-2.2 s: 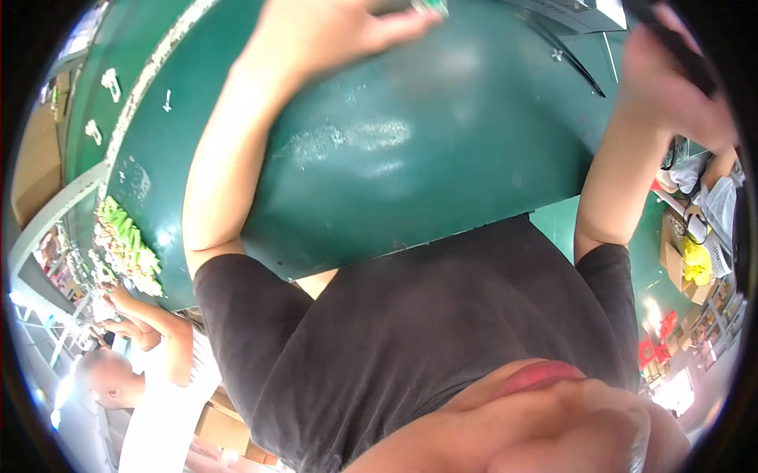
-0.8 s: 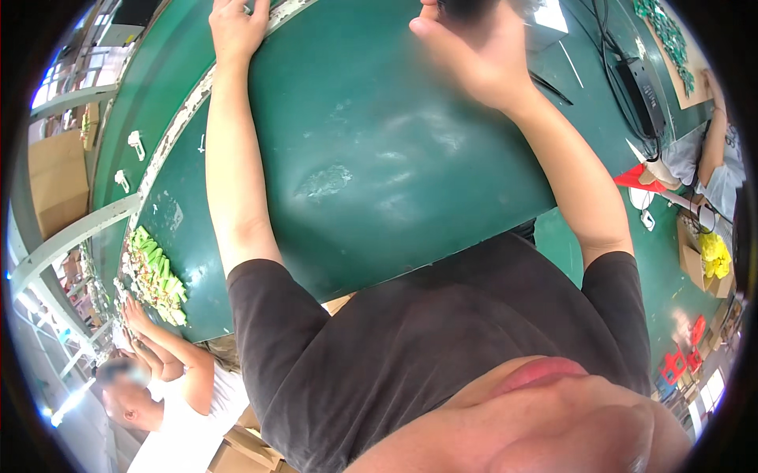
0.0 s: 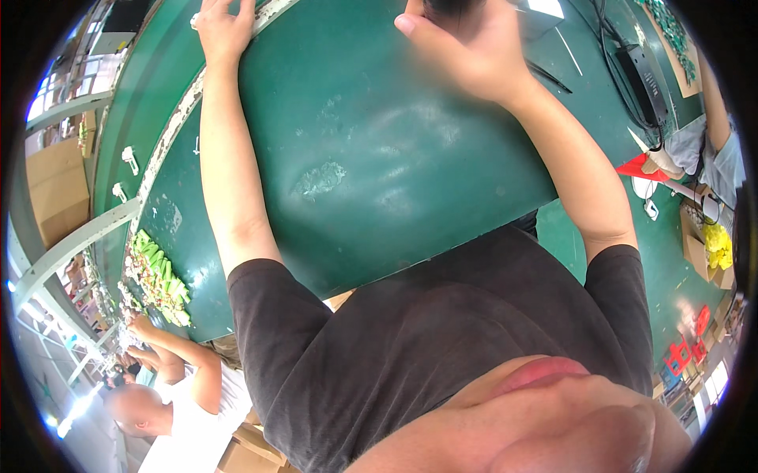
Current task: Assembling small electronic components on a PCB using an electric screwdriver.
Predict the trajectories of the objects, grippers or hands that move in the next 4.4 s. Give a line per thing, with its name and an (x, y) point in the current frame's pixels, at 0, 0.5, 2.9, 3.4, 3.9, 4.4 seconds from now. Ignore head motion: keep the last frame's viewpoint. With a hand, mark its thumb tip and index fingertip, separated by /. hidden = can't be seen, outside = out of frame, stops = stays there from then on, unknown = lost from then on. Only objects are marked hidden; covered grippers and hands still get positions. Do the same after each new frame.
black electric screwdriver: (450, 7) (452, 15) (506, 21) hidden hidden hidden
left hand: outside outside (438, 107)/(438, 85) (436, 106)/(436, 77) (436, 89)/(430, 30) (440, 89)/(434, 23)
right hand: (405, 28)/(417, 6) (404, 26)/(417, 5) (439, 4)/outside outside unknown

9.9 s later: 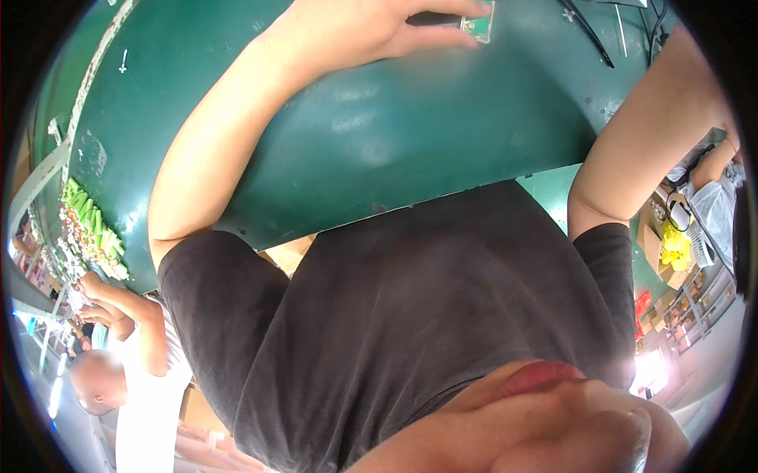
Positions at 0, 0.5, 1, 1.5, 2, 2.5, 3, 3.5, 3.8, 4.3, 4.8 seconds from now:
black electric screwdriver: hidden hidden hidden hidden hidden (658, 130) (584, 173) hidden hidden hidden hidden
white housing with green PCB: (478, 20) (495, 1) (479, 10) (464, 15) (485, 19) outside hidden hidden hidden hidden hidden

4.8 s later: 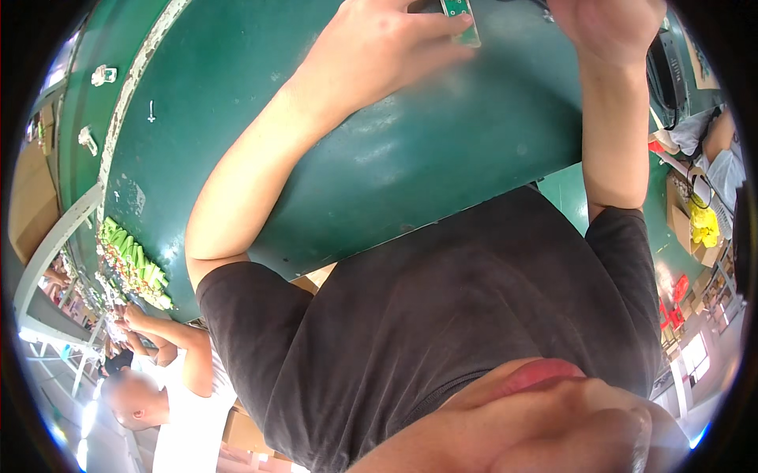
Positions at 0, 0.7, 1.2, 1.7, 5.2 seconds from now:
left hand: (459, 50)/(467, 21) (458, 50)/(461, 28) (457, 44)/(455, 18) (459, 44)/(453, 21) (441, 53)/(451, 30)

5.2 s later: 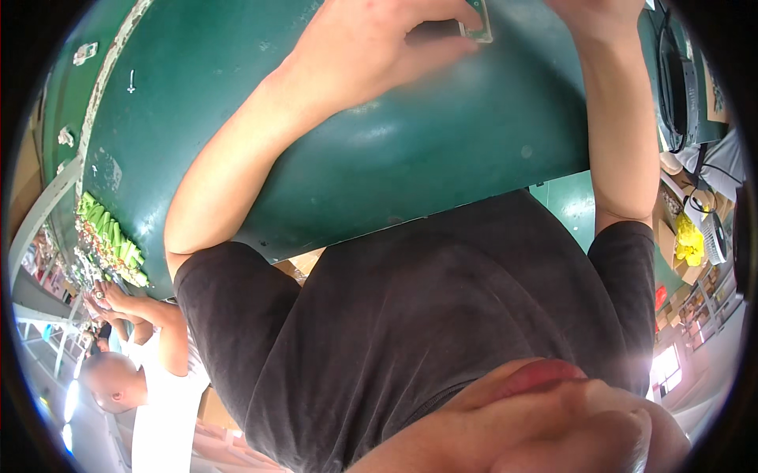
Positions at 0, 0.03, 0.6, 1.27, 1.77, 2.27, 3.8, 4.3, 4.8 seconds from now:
black electric screwdriver: hidden hidden hidden (602, 1) hidden hidden hidden hidden (586, 45)
white housing with green PCB: (477, 19) (477, 21) outside hidden hidden hidden hidden hidden hidden
white housing with green PCB: hidden hidden hidden hidden (494, 7) (494, 11) (493, 25) (494, 22) hidden

